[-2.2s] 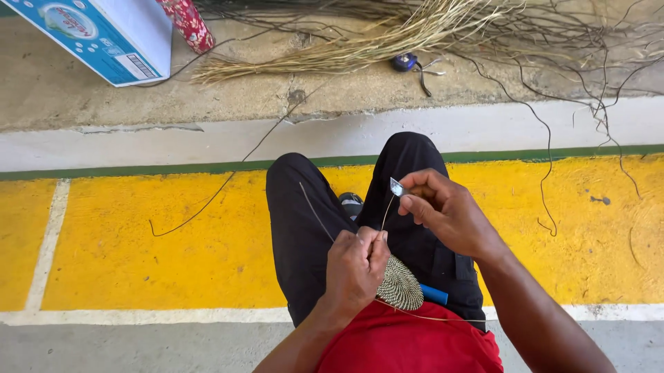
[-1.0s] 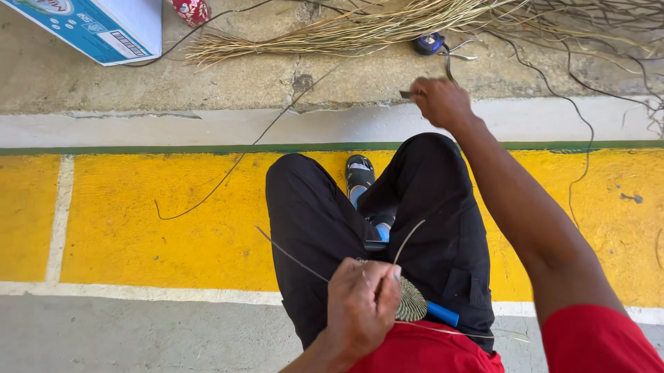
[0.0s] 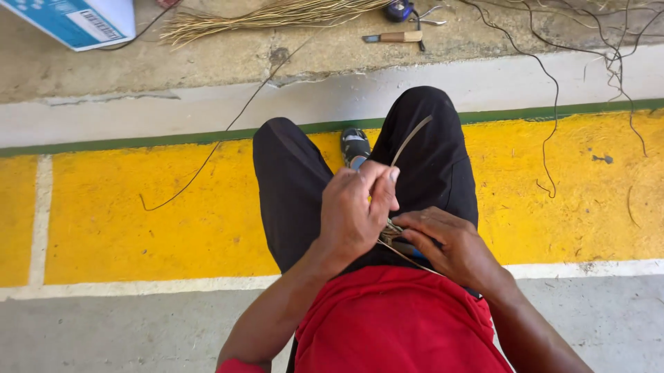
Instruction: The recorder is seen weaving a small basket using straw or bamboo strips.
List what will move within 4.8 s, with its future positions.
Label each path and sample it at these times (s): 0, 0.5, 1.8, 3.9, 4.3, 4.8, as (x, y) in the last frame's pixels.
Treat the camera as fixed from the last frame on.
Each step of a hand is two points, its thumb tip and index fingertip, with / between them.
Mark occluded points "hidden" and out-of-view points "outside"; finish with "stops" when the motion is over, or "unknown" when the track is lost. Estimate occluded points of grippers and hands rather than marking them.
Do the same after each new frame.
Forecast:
small woven straw basket: (390, 230) (376, 236) (386, 226) stops
long thin pale weaving strip: (407, 140) (399, 134) (393, 160) (419, 161) (481, 238) (450, 234)
left hand: (396, 174)/(394, 178) (389, 172)/(387, 174) (384, 202)/(384, 203) (395, 211)/(393, 204) (392, 216)/(392, 201) (393, 218)/(392, 202)
right hand: (404, 238)/(399, 219) (382, 228)/(383, 209) (401, 119)/(402, 126) (591, 123)/(627, 97) (434, 230)/(438, 222) (409, 220)/(415, 215)

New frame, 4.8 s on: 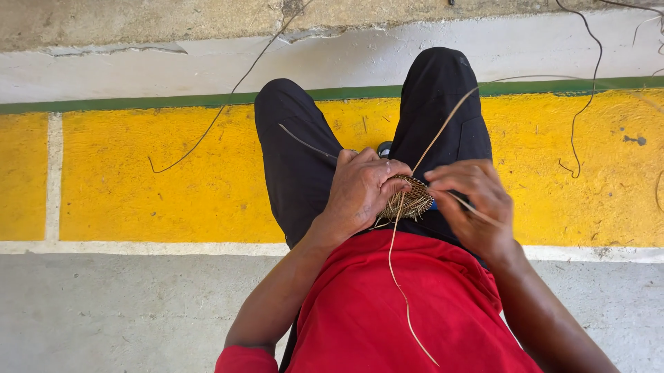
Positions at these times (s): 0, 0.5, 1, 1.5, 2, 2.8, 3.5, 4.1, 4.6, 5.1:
long thin pale weaving strip: (472, 208) (458, 225) (401, 258) (393, 268) (449, 171) (483, 230) (509, 182) (433, 231) (441, 131) (402, 225)
left hand: (411, 189)/(411, 173) (399, 184)/(413, 166) (398, 188)/(416, 180) (397, 180)/(412, 171) (401, 187)/(413, 180) (403, 183)/(408, 177) (406, 190)/(413, 184) (403, 193)/(416, 187) (399, 185)/(412, 178) (400, 189)/(412, 180)
right hand: (429, 192)/(436, 187) (416, 196)/(418, 187) (412, 180)/(404, 173) (450, 127)/(452, 118) (449, 109)/(439, 112) (424, 174)/(420, 171) (460, 118)/(457, 117) (426, 154)/(414, 159) (423, 103)/(428, 137) (411, 154)/(415, 168)

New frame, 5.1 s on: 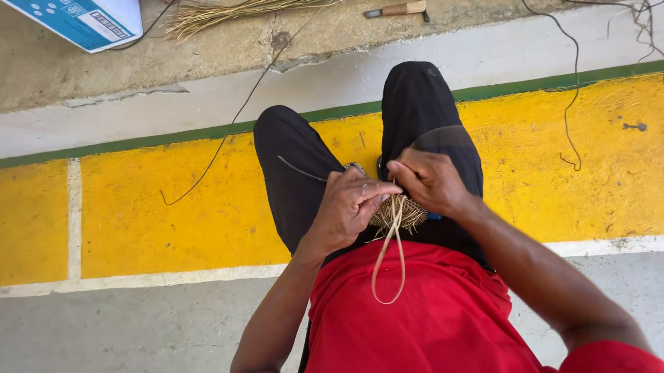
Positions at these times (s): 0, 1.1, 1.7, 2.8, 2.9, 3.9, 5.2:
long thin pale weaving strip: (396, 233) (436, 192) (414, 97) (436, 134) (424, 169) (422, 110) (546, 99)
blue-handled awl: (433, 216) (428, 182) (414, 184) (412, 178) (412, 183) (409, 190) (405, 190)
left hand: (388, 199)/(398, 189) (384, 186)/(397, 179) (393, 198)/(405, 192) (398, 195)/(399, 188) (399, 200)/(402, 190) (397, 197)/(390, 166) (388, 189)/(371, 151)
right hand: (397, 164)/(404, 176) (385, 129)/(386, 129) (417, 71)/(428, 96) (448, 186)/(440, 187) (418, 190)/(418, 184) (467, 133)/(470, 144) (549, 113)/(546, 126)

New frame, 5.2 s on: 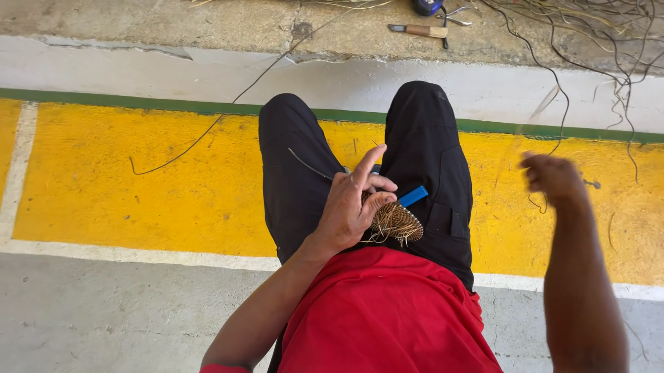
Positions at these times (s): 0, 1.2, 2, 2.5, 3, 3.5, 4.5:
small woven straw basket: (394, 222) (394, 217) (393, 216) (397, 222) (399, 222) (406, 232) (382, 235)
long thin pale weaving strip: (527, 145) (429, 156) (436, 145) (430, 152) (411, 174) (417, 190) (434, 174)
blue-handled awl: (411, 198) (414, 195) (429, 209) (438, 218) (426, 194) (413, 238) (413, 238)
left hand: (393, 195)/(384, 154) (395, 192)/(396, 188) (394, 194)/(395, 192) (400, 202)/(399, 197) (385, 215)/(384, 208) (398, 227)/(397, 215) (369, 211)/(371, 203)
right hand: (528, 158)/(523, 169) (415, 210)/(422, 206) (409, 207)/(413, 202) (406, 216)/(411, 207) (425, 211)/(421, 195) (426, 239)/(435, 216) (414, 230)/(402, 221)

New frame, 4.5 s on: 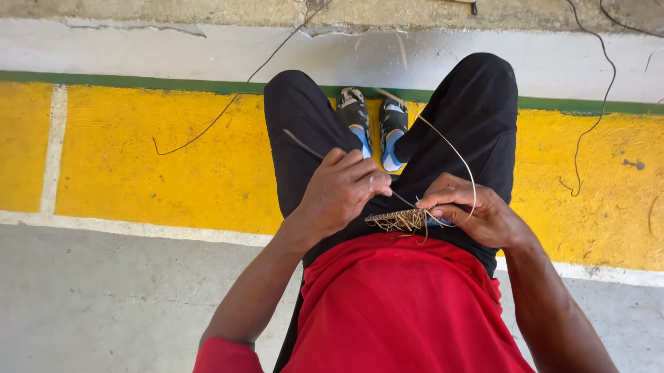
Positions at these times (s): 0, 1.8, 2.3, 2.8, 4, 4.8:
small woven straw basket: (398, 219) (414, 206) (414, 203) (407, 205) (416, 208) (420, 212)
long thin pale weaving strip: (456, 153) hidden (479, 106) (496, 151) (460, 215) (569, 228)
left hand: (385, 193)/(386, 185) (419, 193)/(420, 185) (417, 197)/(418, 181) (415, 197)/(420, 177) (391, 195)/(417, 187) (403, 201)/(423, 193)

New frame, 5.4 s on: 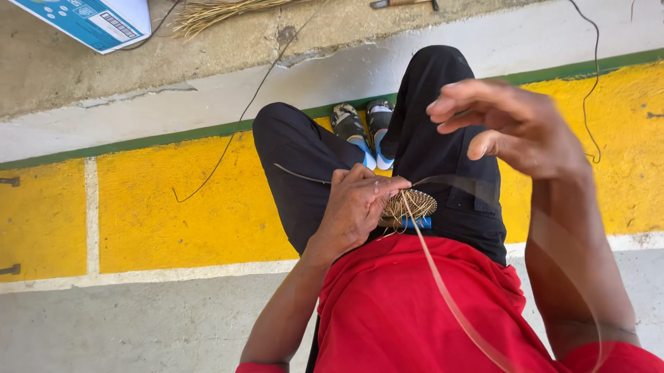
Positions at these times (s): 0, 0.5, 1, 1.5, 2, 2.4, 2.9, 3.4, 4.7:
small woven straw basket: (408, 204) (405, 202) (404, 200) (404, 196) (406, 200) (405, 200) (399, 193) (396, 194) (385, 194)
long thin pale weaving strip: (456, 311) (506, 357) (410, 250) (408, 93) (442, 141) (399, 128) (425, 117) (431, 174) (453, 260)
left hand: (390, 194)/(408, 184) (390, 191)/(408, 182) (392, 186)/(405, 180) (394, 181)/(405, 174) (392, 180)/(405, 175) (390, 181)/(402, 177) (391, 170)/(394, 167) (385, 162)/(382, 181) (359, 160)/(380, 153)
right hand: (475, 146)/(451, 95) (405, 182)/(397, 175) (413, 161)/(397, 155) (445, 11)/(444, 35) (400, 102)/(417, 118) (396, 68)/(410, 86) (447, 154)/(440, 130) (487, 179)/(461, 181) (403, 182)/(405, 175)

